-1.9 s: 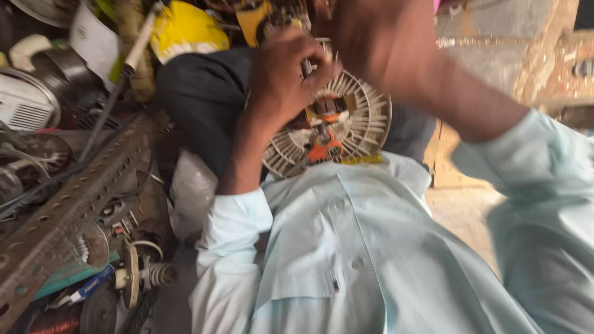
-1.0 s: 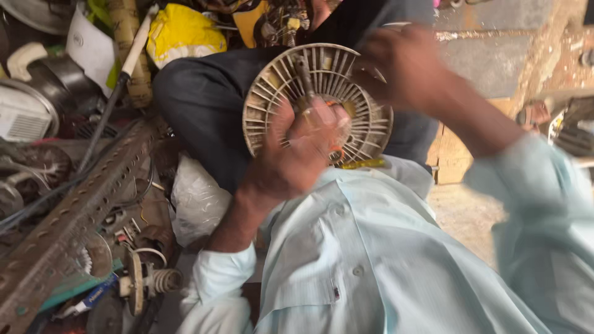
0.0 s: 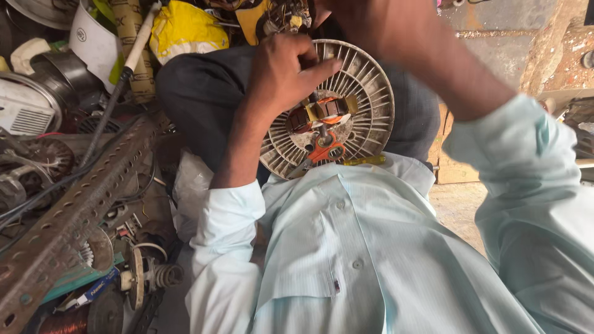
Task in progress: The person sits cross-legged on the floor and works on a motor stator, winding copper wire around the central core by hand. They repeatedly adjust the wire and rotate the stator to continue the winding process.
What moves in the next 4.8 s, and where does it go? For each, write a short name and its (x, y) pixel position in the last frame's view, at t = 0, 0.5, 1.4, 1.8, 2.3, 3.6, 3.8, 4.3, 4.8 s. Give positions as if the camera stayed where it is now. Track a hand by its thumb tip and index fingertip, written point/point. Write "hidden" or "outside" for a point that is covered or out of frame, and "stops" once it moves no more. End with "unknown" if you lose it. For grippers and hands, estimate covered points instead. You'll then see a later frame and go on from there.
thin copper winding wire: (321, 45) (354, 99) (330, 48) (370, 89) (345, 157) (323, 126) (325, 128) (330, 133) (335, 139)
left hand: (330, 69)/(320, 65) (337, 135)/(331, 130) (318, 65)/(311, 60) (336, 138)/(334, 132) (304, 89)/(307, 78) (310, 81)/(307, 75) (328, 133)/(328, 118) (332, 122)/(341, 112) (318, 90)/(320, 81)
right hand: (329, 29)/(327, 23) (372, 97)/(360, 92) (353, 31)/(355, 23) (380, 82)/(383, 66) (374, 193)/(364, 181) (341, 147)/(337, 141) (358, 92)/(357, 80) (374, 147)/(366, 137) (350, 164)/(353, 155)

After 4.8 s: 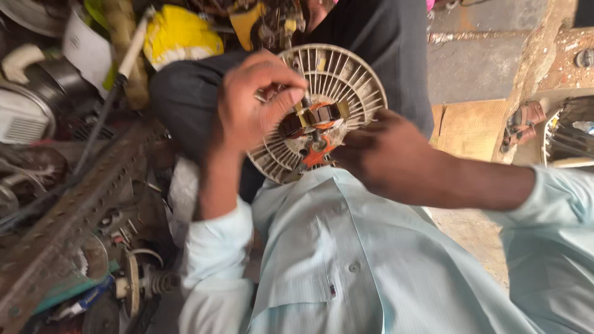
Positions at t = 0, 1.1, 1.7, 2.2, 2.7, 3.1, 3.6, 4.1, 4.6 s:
thin copper winding wire: (329, 141) (317, 106) (310, 117) (323, 73) (345, 87) (363, 99) (346, 115) (328, 130) (331, 76)
left hand: (310, 93)/(312, 85) (316, 87)/(312, 78) (309, 95)/(302, 88) (322, 82)/(310, 78) (312, 94)/(310, 88) (339, 143)/(342, 127) (303, 121)/(303, 107) (309, 86)/(310, 75) (328, 80)/(319, 71)
right hand: (344, 166)/(348, 157) (339, 111)/(339, 107) (328, 131)/(333, 130) (323, 36)/(325, 29) (327, 46)/(330, 41) (363, 109)/(362, 100) (361, 150)/(357, 145) (341, 151)/(338, 144) (348, 65)/(337, 59)

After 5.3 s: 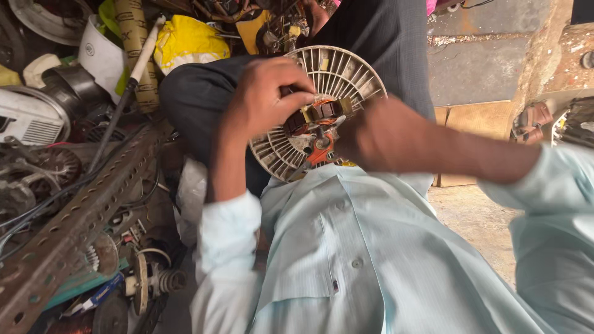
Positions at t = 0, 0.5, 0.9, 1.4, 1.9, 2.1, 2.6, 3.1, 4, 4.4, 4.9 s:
thin copper winding wire: (327, 128) (329, 82) (328, 144) (313, 104) (319, 59) (320, 142) (317, 87) (328, 52) (325, 71) (324, 79) (342, 111)
left hand: (313, 88)/(307, 80) (325, 138)/(319, 136) (310, 96)/(312, 88) (313, 91)/(310, 85) (325, 81)/(313, 76) (309, 94)/(307, 87) (315, 88)/(308, 82) (340, 87)/(329, 79) (304, 115)/(303, 105) (319, 81)/(314, 70) (334, 141)/(328, 130)
right hand: (341, 150)/(342, 147) (334, 73)/(328, 71) (356, 157)/(352, 151) (322, 103)/(334, 97) (323, 46)/(327, 43) (350, 151)/(343, 146) (331, 83)/(330, 75) (334, 26)/(336, 23) (376, 143)/(366, 133) (337, 75)/(333, 67) (351, 107)/(347, 101)

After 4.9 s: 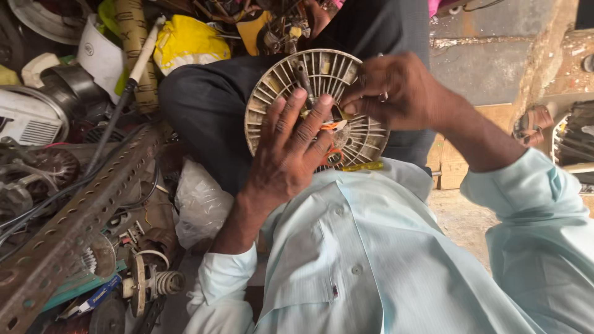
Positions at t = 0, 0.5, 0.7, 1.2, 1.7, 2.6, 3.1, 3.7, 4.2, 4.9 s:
thin copper winding wire: (342, 109) (327, 139) (356, 93) (341, 145) (322, 55) (310, 93) (361, 135) (317, 125) (318, 64) (314, 101)
left hand: (334, 140)/(327, 129) (315, 87)/(312, 78) (335, 135)/(336, 121) (308, 98)/(315, 89) (332, 67)/(315, 67) (308, 82)/(307, 73) (331, 125)/(331, 119) (310, 90)/(308, 83) (317, 84)/(305, 78) (316, 74)/(311, 67)
right hand: (350, 105)/(346, 99) (354, 156)/(348, 153) (371, 94)/(376, 87) (365, 171)/(358, 166) (329, 31)/(330, 27) (317, 112)/(321, 103) (383, 137)/(382, 127) (339, 138)/(341, 134) (314, 61)/(316, 47) (341, 113)/(336, 106)

